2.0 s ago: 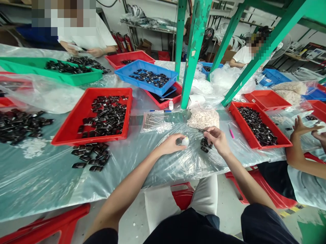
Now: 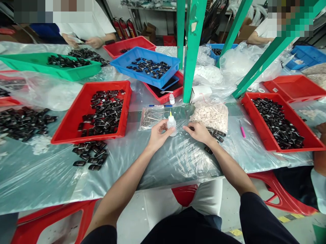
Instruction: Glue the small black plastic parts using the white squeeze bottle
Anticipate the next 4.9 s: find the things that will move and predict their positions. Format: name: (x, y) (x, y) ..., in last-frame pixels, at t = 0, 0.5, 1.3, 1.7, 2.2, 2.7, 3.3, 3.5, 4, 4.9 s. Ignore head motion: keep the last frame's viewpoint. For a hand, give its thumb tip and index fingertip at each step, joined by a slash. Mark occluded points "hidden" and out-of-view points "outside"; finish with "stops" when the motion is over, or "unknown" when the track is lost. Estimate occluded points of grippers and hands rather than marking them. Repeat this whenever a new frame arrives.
white squeeze bottle: (172, 125) (170, 123) (169, 123) (167, 124) (166, 125) (165, 121) stops
small black plastic part: (192, 128) (193, 118) (187, 119) (186, 119) (186, 121) (184, 123) stops
left hand: (175, 127)/(172, 123) (172, 125)/(169, 118) (170, 122)/(169, 120) (171, 123)/(170, 122) (171, 124)/(169, 121) (169, 122)/(165, 119) stops
right hand: (183, 126)/(190, 132) (190, 120)/(190, 118) (187, 121)/(186, 118) (187, 121)/(185, 119) (188, 122)/(183, 120) (185, 125)/(181, 123) stops

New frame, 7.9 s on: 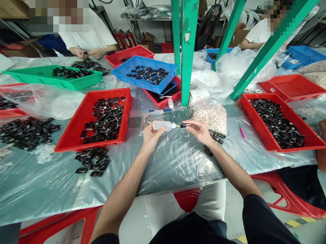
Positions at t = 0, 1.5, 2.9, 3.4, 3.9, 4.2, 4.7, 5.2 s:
white squeeze bottle: (164, 125) (169, 130) (188, 150) stops
small black plastic part: (183, 125) (186, 123) (189, 120) (187, 121) (181, 128) (180, 130) stops
left hand: (166, 127)/(163, 123) (173, 129)/(171, 126) (180, 142)/(183, 137) (180, 140)/(182, 139) (175, 130)/(175, 131) stops
right hand: (185, 128)/(182, 123) (187, 124)/(185, 121) (189, 122)/(189, 118) (188, 123)/(188, 120) (183, 130)/(182, 126) (181, 133)/(181, 129) stops

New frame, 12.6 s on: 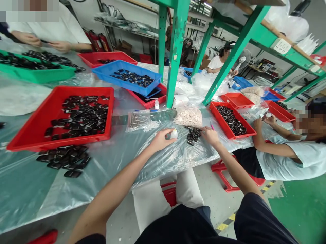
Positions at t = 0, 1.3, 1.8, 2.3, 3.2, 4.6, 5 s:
white squeeze bottle: (174, 135) (156, 120) (157, 120) stops
small black plastic part: hidden (157, 150) (160, 141) (183, 110) (180, 117) (180, 121) (178, 118)
left hand: (177, 138)/(176, 132) (160, 120)/(155, 117) (160, 121)/(156, 116) stops
right hand: (202, 132)/(200, 129) (165, 137)/(165, 135) (160, 143)/(160, 142) (185, 110)/(187, 114) (182, 114)/(181, 116) (176, 122)/(177, 123) (177, 119)/(175, 118)

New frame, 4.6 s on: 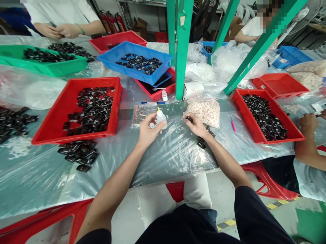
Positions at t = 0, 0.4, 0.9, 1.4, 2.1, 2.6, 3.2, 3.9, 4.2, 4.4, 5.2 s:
small black plastic part: (189, 119) (186, 116) (180, 120) (180, 120) (180, 121) (178, 123) stops
left hand: (165, 122)/(161, 114) (166, 122)/(160, 114) (162, 120)/(163, 114) (160, 115)/(162, 119) (160, 118)/(160, 117) (157, 115)/(159, 118) (159, 117)/(160, 119) stops
right hand: (183, 120)/(186, 121) (183, 118)/(184, 115) (179, 124)/(179, 123) (179, 124)/(177, 121) (179, 124)/(177, 121) (177, 127)/(175, 124) stops

